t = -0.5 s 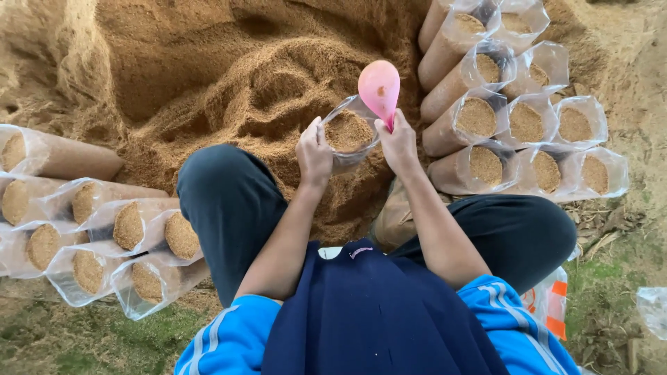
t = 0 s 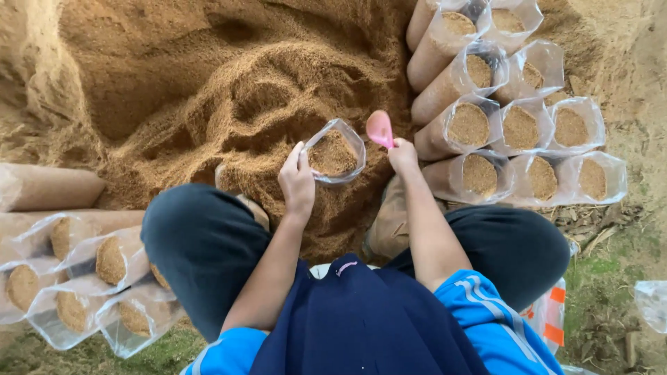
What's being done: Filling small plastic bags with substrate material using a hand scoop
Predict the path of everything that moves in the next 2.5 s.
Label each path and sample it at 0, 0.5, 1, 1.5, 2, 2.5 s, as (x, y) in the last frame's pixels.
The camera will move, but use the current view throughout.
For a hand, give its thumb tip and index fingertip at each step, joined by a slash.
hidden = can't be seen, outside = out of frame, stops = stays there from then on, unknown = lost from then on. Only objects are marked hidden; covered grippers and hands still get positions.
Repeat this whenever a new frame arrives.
pink plastic hand scoop: (380, 129) (366, 133) (335, 124) (361, 101) (341, 134) (396, 125)
left hand: (304, 152)/(304, 143) (298, 150)/(297, 145) (301, 150)/(306, 140) (313, 132)/(313, 125) (309, 130)/(311, 125) (302, 148)/(307, 146)
right hand: (391, 151)/(388, 144) (375, 148)/(373, 143) (354, 138)/(355, 133) (391, 111)/(384, 111) (372, 151)/(370, 143) (401, 138)/(402, 136)

